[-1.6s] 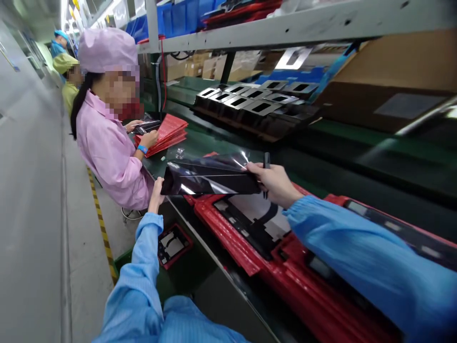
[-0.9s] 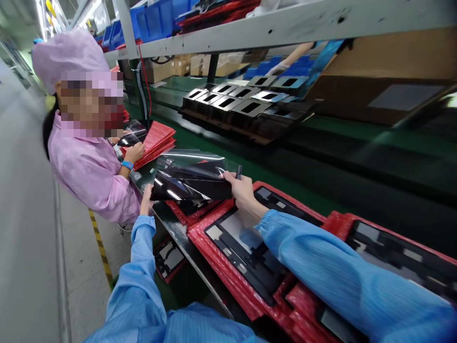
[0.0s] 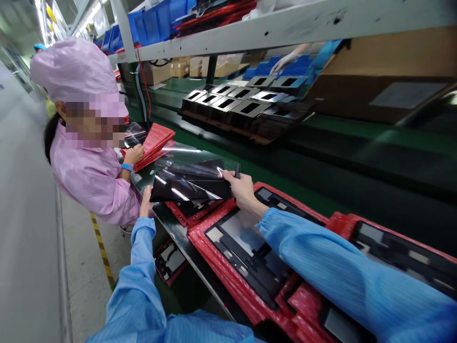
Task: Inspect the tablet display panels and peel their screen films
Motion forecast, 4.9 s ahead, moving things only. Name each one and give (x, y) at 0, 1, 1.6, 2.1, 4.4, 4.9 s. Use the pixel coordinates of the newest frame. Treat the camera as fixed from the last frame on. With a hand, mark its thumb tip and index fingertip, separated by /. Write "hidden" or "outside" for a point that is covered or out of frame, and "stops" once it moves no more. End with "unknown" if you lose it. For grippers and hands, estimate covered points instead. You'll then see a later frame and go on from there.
black display panel with loose clear film: (191, 181) (189, 179) (191, 180) (199, 181) hidden (302, 220)
black tweezers: (237, 172) (232, 166) (234, 167) (246, 167) hidden hidden
right hand: (224, 171)/(224, 171) (218, 163)/(217, 170) (220, 164)/(220, 170) (229, 163)/(228, 171) unknown

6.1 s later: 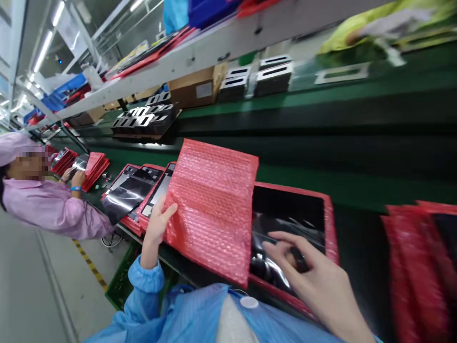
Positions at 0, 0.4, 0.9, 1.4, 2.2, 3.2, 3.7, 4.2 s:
black display panel with loose clear film: (129, 195) (129, 195) (127, 198) (69, 208) (127, 192) (138, 178) stops
red bubble-wrap sleeve: (212, 208) (179, 211) (160, 195) (132, 181) (163, 152) stops
black tweezers: (298, 259) (211, 209) (177, 186) (152, 180) (151, 189) (269, 302) (296, 308) hidden
left hand: (182, 204)/(183, 195) (109, 201)/(114, 200) (115, 205)/(117, 208) (62, 225)/(64, 217) (113, 196)/(117, 195) (116, 220)/(114, 214) unknown
right hand: (260, 244)/(263, 237) (182, 213)/(197, 213) (164, 194)/(176, 197) (143, 187)/(145, 191) (146, 200)/(144, 202) (234, 285)/(235, 287) (252, 279)/(252, 288) unknown

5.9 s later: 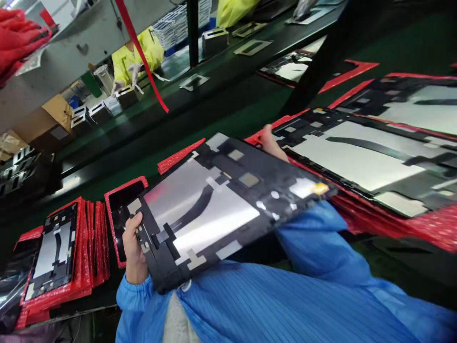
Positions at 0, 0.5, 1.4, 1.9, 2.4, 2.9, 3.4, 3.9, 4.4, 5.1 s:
display panel with silver back and ribbon cable: (218, 205) (203, 180) (195, 196) (186, 197) (184, 194) (182, 197) (177, 196) (173, 196) (170, 186) (167, 202)
black tweezers: (298, 201) (279, 213) (267, 214) (246, 209) (248, 211) (243, 208) (243, 210) (243, 210) (243, 188) (252, 221)
left hand: (145, 213)/(146, 212) (139, 271)/(151, 214) (141, 192)/(140, 168) (142, 187)/(138, 174) (135, 165)/(139, 177) (140, 163)/(140, 173) (137, 165)/(137, 171) (132, 161)/(136, 170) (146, 162)/(143, 167) (130, 174)/(128, 193)
right hand: (271, 128)/(236, 163) (230, 210)/(231, 201) (227, 214)/(225, 207) (215, 211)/(215, 209) (218, 216)/(219, 215) (212, 208)/(214, 215) (214, 209)/(214, 216) (212, 208)/(212, 214) (214, 183)/(221, 206) (218, 223)/(203, 217)

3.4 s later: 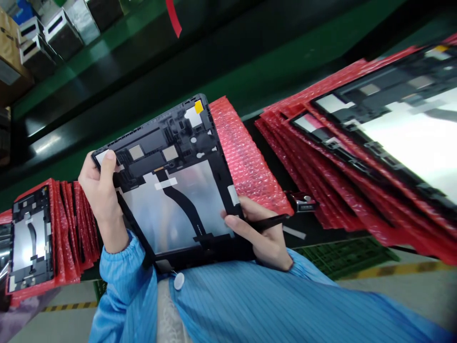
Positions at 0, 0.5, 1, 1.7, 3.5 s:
display panel with silver back and ribbon cable: (171, 189) (169, 191) (172, 188) (165, 232) (348, 96)
black tweezers: (266, 223) (269, 228) (289, 208) (307, 282) hidden
left hand: (112, 151)/(113, 160) (100, 148)/(109, 162) (124, 155)/(121, 161) (97, 177)/(96, 215) (115, 166)/(110, 148)
right hand: (224, 217)/(219, 221) (223, 218)/(219, 223) (243, 200)/(239, 222) (246, 276)/(215, 248) (415, 234)/(356, 217)

